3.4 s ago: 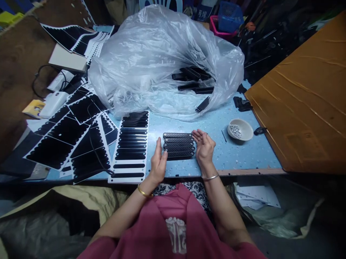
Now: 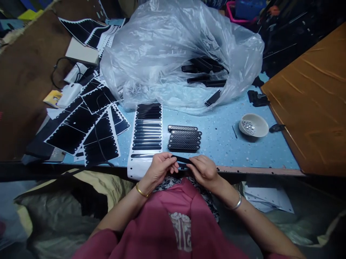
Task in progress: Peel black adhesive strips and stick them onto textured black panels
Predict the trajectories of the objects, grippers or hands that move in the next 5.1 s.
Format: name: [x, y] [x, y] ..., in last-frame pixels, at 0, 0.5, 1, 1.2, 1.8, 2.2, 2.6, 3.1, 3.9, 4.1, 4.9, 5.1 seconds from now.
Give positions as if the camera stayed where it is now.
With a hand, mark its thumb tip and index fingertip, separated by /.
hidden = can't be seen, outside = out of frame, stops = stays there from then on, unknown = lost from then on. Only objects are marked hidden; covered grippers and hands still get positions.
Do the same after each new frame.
textured black panel: [183, 147] [181, 147] [182, 156] [180, 156] [179, 156] [178, 156] [178, 156] [178, 156] [178, 156] [178, 155] [182, 157] [182, 157]
black adhesive strip: [182, 159] [192, 147] [181, 156] [179, 155] [178, 156] [178, 155] [178, 155] [178, 155] [178, 155] [178, 155] [182, 157] [182, 157]
left hand: [179, 158]/[176, 162] [170, 152]/[170, 145] [171, 157]/[172, 150] [171, 156]/[171, 150] [170, 156]/[171, 151] [171, 152]/[171, 150] [172, 151]/[171, 150] [172, 151]/[171, 150] [173, 151]/[171, 150] [173, 151]/[171, 151] [147, 154]/[146, 152] [118, 163]/[117, 169]
right hand: [190, 164]/[185, 161] [198, 151]/[196, 149] [191, 159]/[188, 156] [187, 159]/[184, 156] [184, 159]/[183, 156] [184, 158]/[183, 156] [185, 158]/[183, 155] [187, 158]/[183, 154] [187, 157]/[184, 154] [187, 158]/[183, 155] [190, 169]/[185, 165] [145, 170]/[139, 166]

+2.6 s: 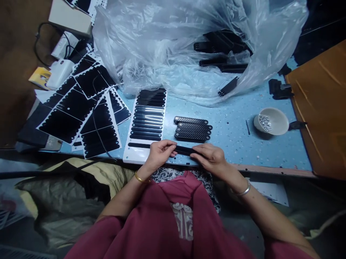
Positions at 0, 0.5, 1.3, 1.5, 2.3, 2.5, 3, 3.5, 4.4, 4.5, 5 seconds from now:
white backing sheet with black strips: [147, 124] [147, 124] [147, 124] [147, 124] [147, 124] [145, 130] [146, 141] [148, 146] [144, 133] stops
black adhesive strip: [140, 145] [140, 145] [140, 145] [140, 145] [140, 145] [140, 145] [140, 165] [135, 154] [188, 149] [189, 148] [199, 135]
left hand: [178, 146]/[177, 144] [179, 146]/[177, 144] [180, 146]/[178, 145] [180, 146]/[178, 145] [151, 149]/[150, 146] [119, 156]/[119, 162] [132, 173]/[135, 168] [133, 168]/[136, 163] [180, 147]/[177, 152] [182, 147]/[179, 152] [176, 140]/[179, 135]
right hand: [193, 155]/[191, 151] [194, 155]/[190, 151] [195, 154]/[191, 150] [195, 155]/[190, 150] [199, 168]/[195, 165] [149, 166]/[143, 161] [142, 168]/[141, 161] [142, 159]/[138, 157] [193, 158]/[190, 149] [199, 155]/[194, 150] [210, 141]/[207, 138]

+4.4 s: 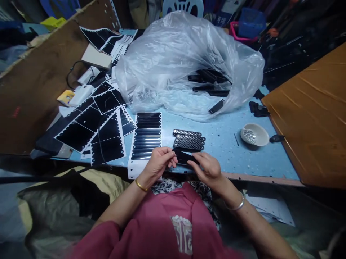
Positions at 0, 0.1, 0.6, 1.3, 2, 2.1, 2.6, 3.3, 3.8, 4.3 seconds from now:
white backing sheet with black strips: [146, 144] [146, 144] [146, 144] [146, 144] [146, 144] [146, 144] [146, 144] [146, 144] [146, 144] [147, 152]
textured black panel: [188, 146] [188, 146] [186, 145] [184, 150] [183, 149] [183, 149] [184, 148] [189, 150] [187, 154] [187, 154]
black adhesive strip: [185, 155] [186, 154] [196, 144] [184, 148] [182, 148] [183, 148] [184, 147] [190, 149] [187, 154] [187, 154]
black adhesive strip: [142, 158] [142, 158] [142, 158] [142, 158] [142, 158] [142, 158] [142, 158] [142, 158] [142, 158] [140, 169]
left hand: [179, 152]/[176, 157] [180, 152]/[178, 157] [175, 149]/[177, 144] [176, 150]/[178, 144] [175, 150]/[177, 145] [176, 149]/[177, 145] [175, 146]/[177, 146] [176, 146]/[177, 147] [150, 153]/[152, 153] [133, 173]/[134, 173]
right hand: [190, 162]/[187, 154] [194, 160]/[190, 155] [204, 149]/[201, 147] [193, 152]/[189, 150] [190, 151]/[188, 150] [190, 151]/[188, 150] [191, 152]/[188, 148] [209, 150]/[205, 147] [190, 165]/[184, 161] [146, 175]/[145, 170]

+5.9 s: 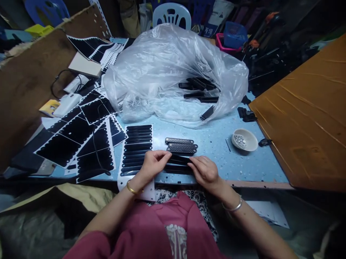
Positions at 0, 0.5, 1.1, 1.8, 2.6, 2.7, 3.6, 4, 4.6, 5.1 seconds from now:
black adhesive strip: [180, 158] [190, 153] [179, 153] [176, 153] [176, 153] [176, 153] [179, 153] stops
right hand: [192, 164]/[187, 159] [197, 160]/[193, 158] [193, 158]/[189, 156] [188, 157]/[184, 155] [187, 157]/[184, 155] [187, 157]/[184, 155] [189, 157]/[184, 154] [189, 157]/[185, 153] [189, 157]/[186, 155] [192, 158]/[191, 158]

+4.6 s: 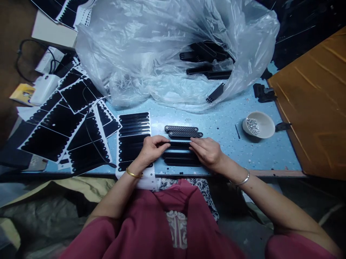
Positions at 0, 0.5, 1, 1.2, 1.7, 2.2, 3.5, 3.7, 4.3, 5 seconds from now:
white backing sheet with black strips: [134, 147] [134, 147] [134, 147] [134, 147] [134, 147] [134, 147] [134, 147] [134, 147] [138, 158] [140, 159]
black adhesive strip: [124, 168] [124, 168] [124, 168] [124, 168] [124, 168] [124, 168] [124, 168] [124, 168] [131, 177] [136, 174]
left hand: [169, 145]/[170, 143] [169, 144]/[170, 142] [169, 144]/[170, 142] [169, 144]/[170, 142] [169, 144]/[170, 142] [170, 144]/[170, 142] [164, 145]/[167, 141] [133, 155]/[136, 152] [119, 185]/[121, 182] [122, 183]/[126, 177]
right hand: [192, 149]/[188, 145] [195, 149]/[194, 149] [199, 147]/[201, 151] [198, 145]/[199, 150] [198, 144]/[198, 147] [197, 145]/[199, 147] [191, 142]/[189, 145] [195, 150]/[190, 146] [135, 183]/[131, 178] [132, 174]/[127, 172]

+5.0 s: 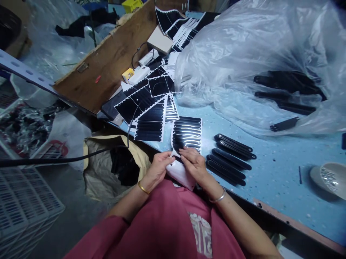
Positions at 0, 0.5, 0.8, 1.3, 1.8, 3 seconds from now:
textured black panel: [238, 150] [238, 150] [238, 150] [238, 150] [238, 150] [226, 150]
black adhesive strip: [179, 159] [236, 146] [211, 167] [234, 154] [243, 160] [226, 150]
left hand: [177, 159]/[177, 156] [172, 160]/[168, 162] [215, 163]/[207, 167] [229, 148]/[225, 147] [221, 150]/[224, 152] [216, 145]/[220, 143]
right hand: [182, 156]/[178, 153] [230, 152]/[230, 145] [221, 174]/[216, 166] [259, 168]/[253, 163] [259, 166]/[255, 164] [243, 154]/[239, 152]

